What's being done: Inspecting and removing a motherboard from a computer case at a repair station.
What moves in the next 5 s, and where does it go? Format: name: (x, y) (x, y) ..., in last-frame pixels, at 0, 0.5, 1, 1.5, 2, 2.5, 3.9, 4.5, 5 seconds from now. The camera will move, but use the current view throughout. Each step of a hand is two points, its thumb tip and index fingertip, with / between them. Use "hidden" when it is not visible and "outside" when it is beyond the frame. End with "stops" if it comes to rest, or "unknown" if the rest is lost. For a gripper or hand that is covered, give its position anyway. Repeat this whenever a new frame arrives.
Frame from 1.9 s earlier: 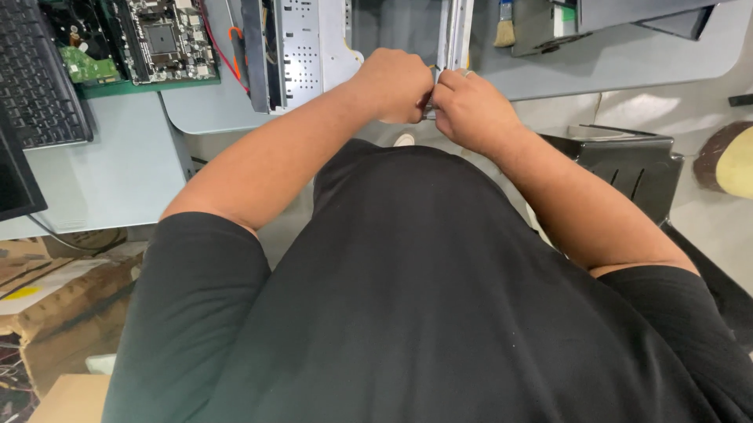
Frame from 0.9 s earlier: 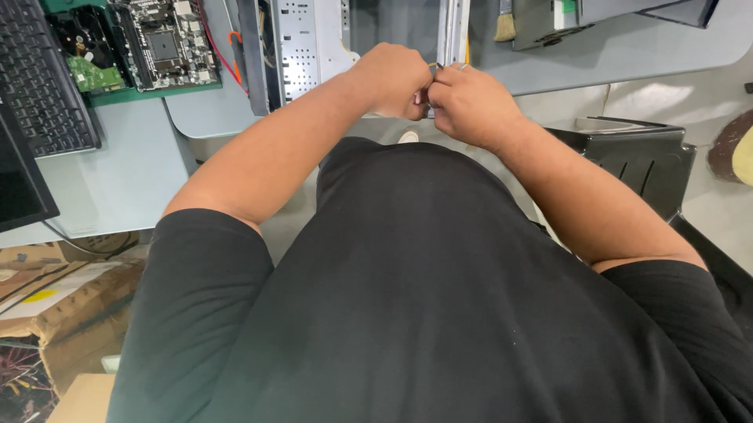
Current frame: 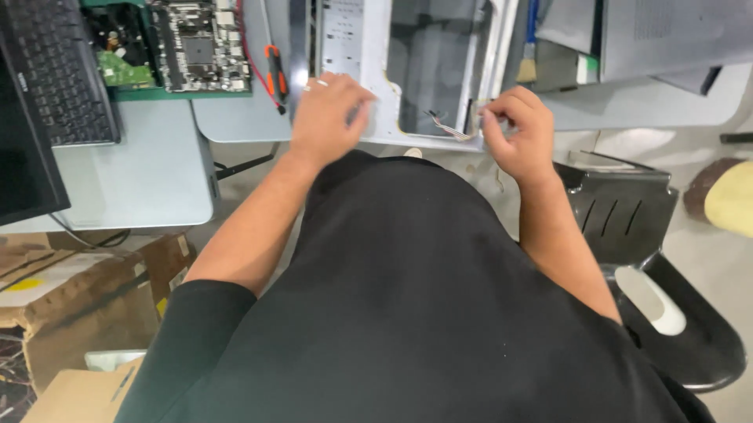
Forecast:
metal I/O shield plate: hidden hidden outside outside outside outside (364, 84) (366, 88) (390, 91)
left hand: (364, 106)/(370, 102) (299, 72)/(303, 82) (221, 51)/(228, 62) outside outside outside (330, 71)/(331, 78) (348, 51)/(359, 63) (388, 65)/(377, 79)
right hand: (486, 112)/(486, 119) (477, 77)/(479, 72) (392, 67)/(402, 94) (352, 109)/(362, 120) (355, 110)/(365, 120) (368, 96)/(371, 119) (413, 125)/(433, 136) (386, 99)/(377, 83) (406, 110)/(399, 92)

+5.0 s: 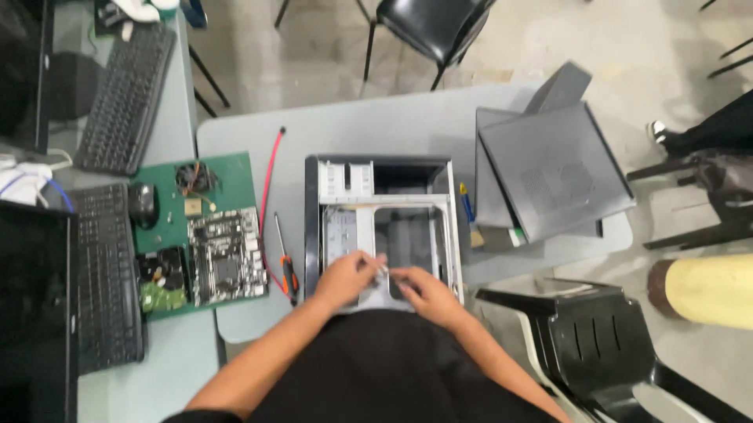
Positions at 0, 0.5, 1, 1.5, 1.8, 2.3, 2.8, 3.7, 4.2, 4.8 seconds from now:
metal I/O shield plate: (384, 273) (406, 244) (396, 248) (422, 237) (486, 225) (490, 252) (481, 267) (474, 268) (478, 258) (474, 249)
left hand: (383, 260)/(374, 269) (379, 279)/(380, 266) (324, 285)/(300, 257) (329, 258)/(304, 249) (327, 256)/(308, 242) (359, 248)/(356, 216) (445, 292)/(430, 291) (461, 281)/(441, 291) (458, 261)/(446, 266) (460, 275)/(452, 270)
right hand: (401, 287)/(392, 275) (406, 266)/(402, 264) (403, 269)/(400, 263) (420, 258)/(410, 253) (477, 242)/(466, 239) (482, 265)/(476, 259) (469, 284)/(463, 277) (466, 285)/(462, 281) (472, 278)/(464, 272) (474, 269)/(466, 268)

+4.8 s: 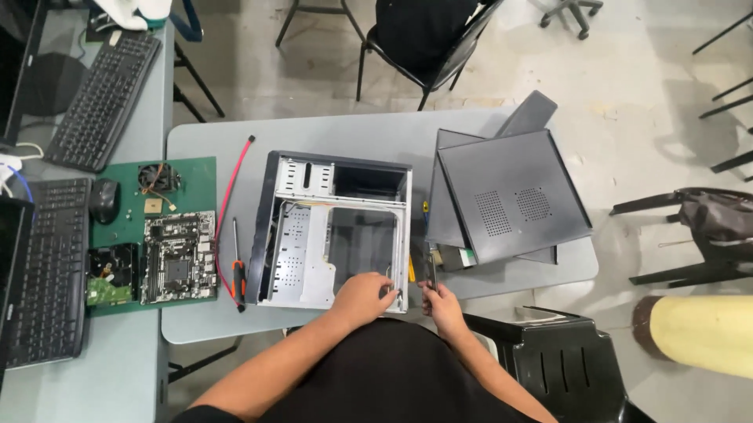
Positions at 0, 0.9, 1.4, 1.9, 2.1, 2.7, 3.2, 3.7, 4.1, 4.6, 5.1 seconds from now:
open computer case: (334, 233) (335, 231) (331, 232) (317, 236) (313, 239) (311, 243) (306, 240) (290, 235) (298, 240) (287, 227) (296, 229)
metal I/O shield plate: (431, 268) (422, 257) (417, 257) (415, 249) (416, 250) (423, 247) (424, 252) (430, 257) (435, 262) (441, 267) (442, 274)
left hand: (394, 291)/(391, 285) (390, 297)/(385, 279) (276, 250)/(247, 224) (259, 267)/(245, 238) (258, 273)/(244, 246) (262, 275)/(244, 259) (259, 269)/(241, 257) (268, 282)/(249, 259) (192, 266)/(194, 269) (184, 245)/(180, 246) (212, 238)/(199, 249)
right hand: (424, 288)/(418, 286) (415, 274)/(409, 273) (407, 281)/(400, 275) (405, 257)/(414, 258) (403, 257)/(413, 256) (408, 259)/(412, 257) (411, 267)/(407, 268) (416, 280)/(413, 288) (417, 286)/(413, 291) (426, 301)/(420, 300) (421, 314)/(417, 310)

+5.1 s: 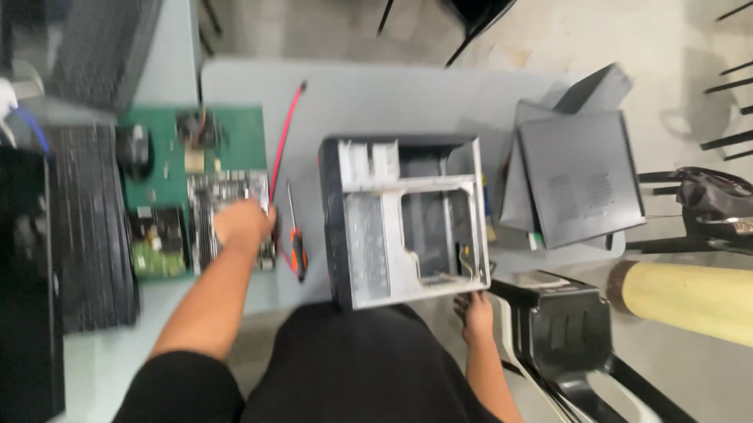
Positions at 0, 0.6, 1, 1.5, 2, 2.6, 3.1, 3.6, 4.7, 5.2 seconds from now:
motherboard: (231, 219) (236, 217) (222, 221) (258, 203) (369, 251) (349, 237) (451, 218) (426, 227) (389, 224) (349, 193)
metal I/O shield plate: (495, 251) (494, 258) (489, 249) (478, 234) (473, 241) hidden hidden hidden hidden hidden
left hand: (273, 207)/(254, 216) (274, 209)/(254, 230) (237, 207)/(202, 244) (274, 186)/(219, 230) (394, 256)/(343, 260) (384, 238)/(322, 257) (496, 227)/(445, 240) (491, 222)/(452, 240) (336, 198)/(378, 210) (302, 196)/(339, 181)
right hand: (473, 288)/(466, 283) (482, 275)/(476, 268) (478, 263)/(473, 264) (473, 247)/(473, 245) (460, 253)/(477, 234) (505, 242)/(499, 235) (445, 280)/(458, 223) (443, 255)/(455, 236) (475, 235)/(447, 224) (404, 289)/(418, 287)

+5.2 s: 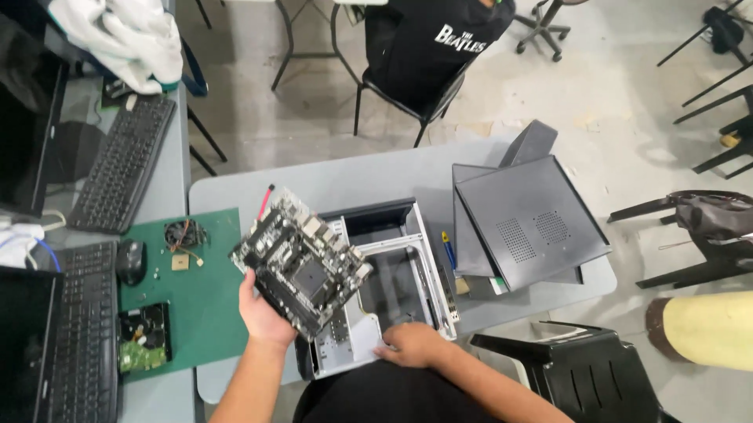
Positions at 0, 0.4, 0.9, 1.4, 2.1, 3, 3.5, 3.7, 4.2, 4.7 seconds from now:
motherboard: (301, 263) (277, 262) (325, 238) (268, 261) (195, 311) (225, 307) (217, 308) stops
left hand: (251, 271)/(289, 254) (223, 274)/(258, 257) (270, 243)/(305, 233) (207, 259)/(244, 247) (158, 291)/(156, 311) (196, 291)/(198, 301) (191, 300)/(185, 301) (196, 302)/(183, 295) (220, 243)/(249, 249) (306, 292)/(318, 290)
right hand: (376, 352)/(394, 349) (401, 313)/(399, 314) (433, 293)/(439, 272) (430, 290)/(425, 281) (429, 298)/(429, 286) (432, 300)/(433, 291) (423, 295)/(425, 285) stops

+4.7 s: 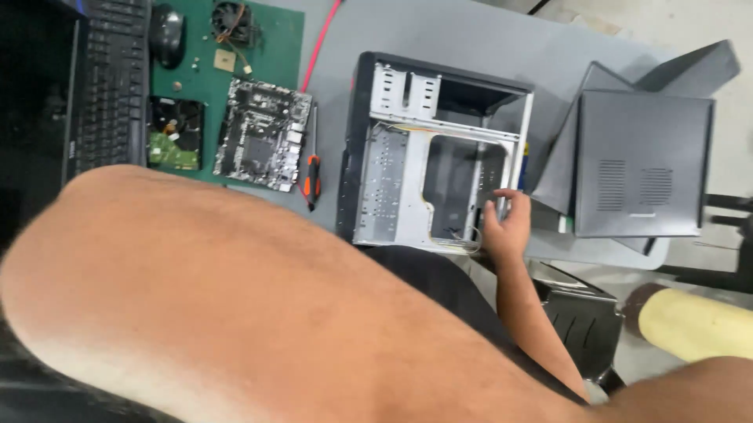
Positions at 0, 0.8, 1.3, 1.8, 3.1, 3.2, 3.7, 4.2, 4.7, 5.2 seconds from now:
open computer case: (435, 155) (434, 164) (447, 100) (459, 94) (444, 71) stops
motherboard: (264, 135) (264, 135) (264, 135) (264, 135) (264, 135) (264, 135) (264, 135) (258, 134) (256, 139) (248, 141)
green-handled screwdriver: hidden hidden hidden (494, 225) (482, 219) (471, 228) (469, 220) (462, 221) stops
left hand: (436, 168)/(432, 168) (363, 211)/(333, 163) (353, 142)/(337, 104) (375, 111)/(369, 73) (325, 205)/(325, 207) (319, 222)/(321, 223) (246, 138)/(216, 120) (266, 146)/(221, 112) (269, 151)/(214, 111) (253, 146)/(194, 104)
right hand: (492, 205)/(498, 195) (495, 199)/(497, 193) (492, 206)/(502, 193) (485, 250)/(485, 243) (476, 245)/(481, 230) (462, 247)/(471, 230) (458, 239)/(473, 223) (444, 248)/(465, 232) (391, 232)/(391, 217) (384, 223)/(379, 214)

